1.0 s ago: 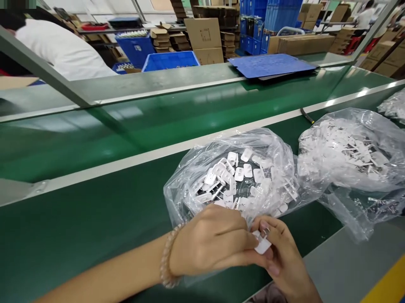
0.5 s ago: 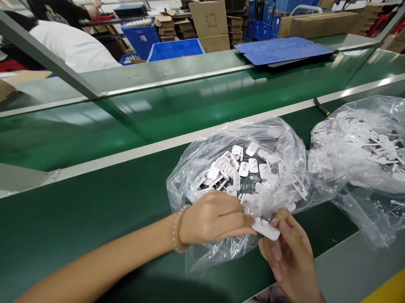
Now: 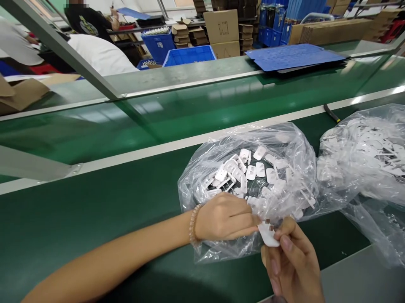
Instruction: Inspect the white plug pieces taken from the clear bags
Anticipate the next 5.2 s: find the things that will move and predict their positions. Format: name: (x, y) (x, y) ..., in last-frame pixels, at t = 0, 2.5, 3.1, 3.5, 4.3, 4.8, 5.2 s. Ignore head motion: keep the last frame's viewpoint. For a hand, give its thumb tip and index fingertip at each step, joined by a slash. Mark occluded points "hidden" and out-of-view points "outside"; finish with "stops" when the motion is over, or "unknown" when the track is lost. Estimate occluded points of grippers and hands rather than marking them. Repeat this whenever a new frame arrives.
white two-prong plug piece: (268, 235) hidden hidden (276, 226) (278, 229) (288, 226) hidden

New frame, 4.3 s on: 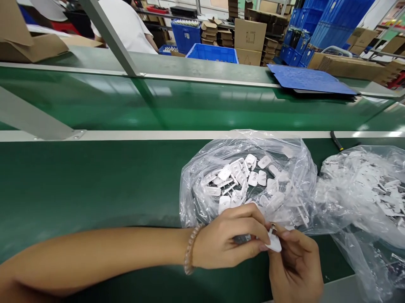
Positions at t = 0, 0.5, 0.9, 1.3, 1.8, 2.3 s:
white two-prong plug piece: (273, 242) (289, 240) hidden hidden hidden hidden
left hand: (266, 245)/(271, 247) (276, 244)/(281, 245) unknown
right hand: (269, 241)/(280, 238) (283, 236)/(304, 234) unknown

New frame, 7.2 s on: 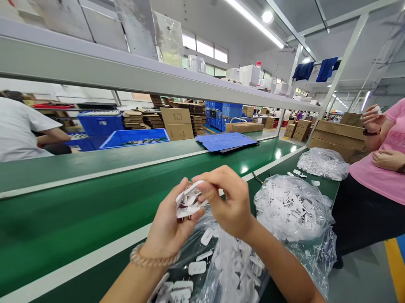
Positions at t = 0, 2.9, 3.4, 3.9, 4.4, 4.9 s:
handful of white plug pieces: (189, 204) (157, 203) (198, 231) (179, 229) (154, 228) (134, 273)
white two-prong plug piece: hidden hidden (204, 214) (198, 218) (203, 192) (185, 224)
left hand: (193, 177)/(191, 189) (182, 195)/(176, 204) (224, 222)/(218, 214) unknown

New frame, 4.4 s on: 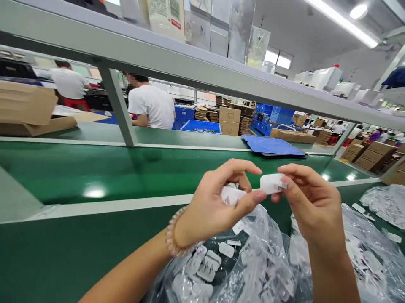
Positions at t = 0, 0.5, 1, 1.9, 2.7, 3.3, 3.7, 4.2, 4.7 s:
handful of white plug pieces: (232, 195) (225, 221) (224, 230) (217, 233) (217, 238) (232, 223) (239, 216) (246, 210) (258, 211)
white two-prong plug piece: (273, 183) (262, 202) (282, 213) (282, 226) (282, 231) (288, 242) (294, 251) (328, 200) hidden
left hand: (267, 196)/(261, 183) (278, 232)/(252, 215) (269, 227)/(266, 212) (261, 225)/(265, 212) (265, 235)/(264, 219) (276, 232)/(272, 216) (275, 248)/(277, 244) (273, 207)/(270, 208) (267, 178)/(270, 194)
right hand: (280, 180)/(279, 171) (281, 187)/(270, 194) (295, 252)/(296, 224) unknown

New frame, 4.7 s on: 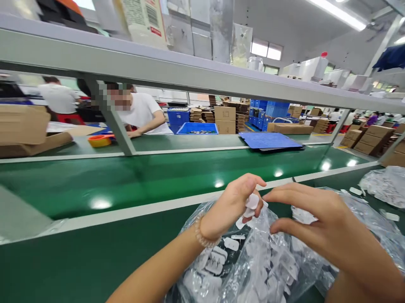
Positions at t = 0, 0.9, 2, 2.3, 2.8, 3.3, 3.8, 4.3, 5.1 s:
handful of white plug pieces: (252, 205) (228, 203) hidden hidden hidden hidden hidden (234, 210) (237, 214)
white two-prong plug piece: hidden (256, 190) (258, 208) (257, 207) hidden hidden hidden hidden hidden
white two-prong plug piece: hidden hidden hidden hidden hidden hidden (261, 179) (265, 207) (267, 216)
left hand: (256, 173)/(264, 187) (268, 205)/(252, 187) (271, 225)/(258, 225) (270, 223)/(254, 220) (250, 187)/(256, 183) (253, 170)/(257, 180) (250, 180)/(250, 176) (260, 218)/(255, 200) (271, 239)/(256, 203)
right hand: (271, 216)/(265, 206) (260, 192)/(256, 179) (263, 207)/(250, 192) (264, 206)/(252, 193) (357, 189)/(358, 186) (249, 201)/(240, 203) (272, 173)/(263, 174) (265, 186)/(261, 192) (266, 186)/(261, 194)

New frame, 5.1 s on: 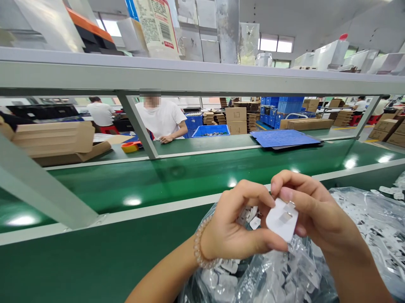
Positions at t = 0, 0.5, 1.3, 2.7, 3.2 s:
handful of white plug pieces: (249, 216) hidden hidden (246, 206) hidden
white two-prong plug piece: hidden hidden (249, 203) (282, 202) hidden
left hand: (287, 246)/(270, 205) (266, 185)/(269, 181) (251, 165)/(263, 171) (286, 215)/(284, 199) (266, 192)/(271, 171)
right hand: (280, 187)/(274, 196) (367, 188)/(368, 183) (252, 207)/(244, 186) (289, 218)/(304, 177) unknown

